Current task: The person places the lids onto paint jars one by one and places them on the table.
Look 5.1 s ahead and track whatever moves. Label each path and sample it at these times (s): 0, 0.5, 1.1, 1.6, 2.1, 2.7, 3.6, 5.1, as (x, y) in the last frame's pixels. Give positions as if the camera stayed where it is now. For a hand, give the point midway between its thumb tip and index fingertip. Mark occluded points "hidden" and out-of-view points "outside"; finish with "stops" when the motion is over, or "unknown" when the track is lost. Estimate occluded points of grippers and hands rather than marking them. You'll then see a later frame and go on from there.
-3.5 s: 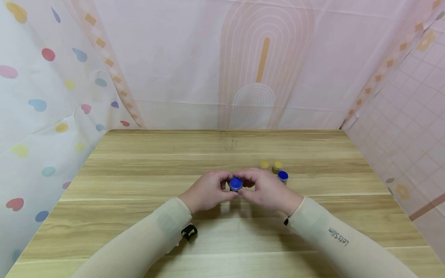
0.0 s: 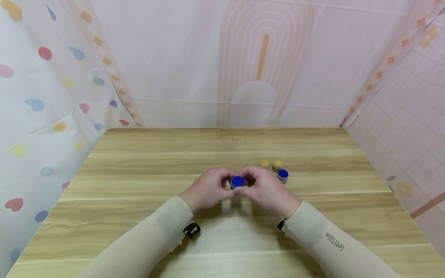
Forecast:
small paint jar with a blue lid: (237, 183) (237, 183) (237, 183) (237, 184) (237, 184) (237, 183) (239, 183) (267, 176)
round blue lid: (237, 181) (237, 181) (237, 181) (237, 182) (237, 181) (237, 181) (239, 180) (267, 173)
right hand: (224, 184) (225, 183) (226, 182) (225, 183) (225, 183) (224, 184) (226, 185) (255, 175)

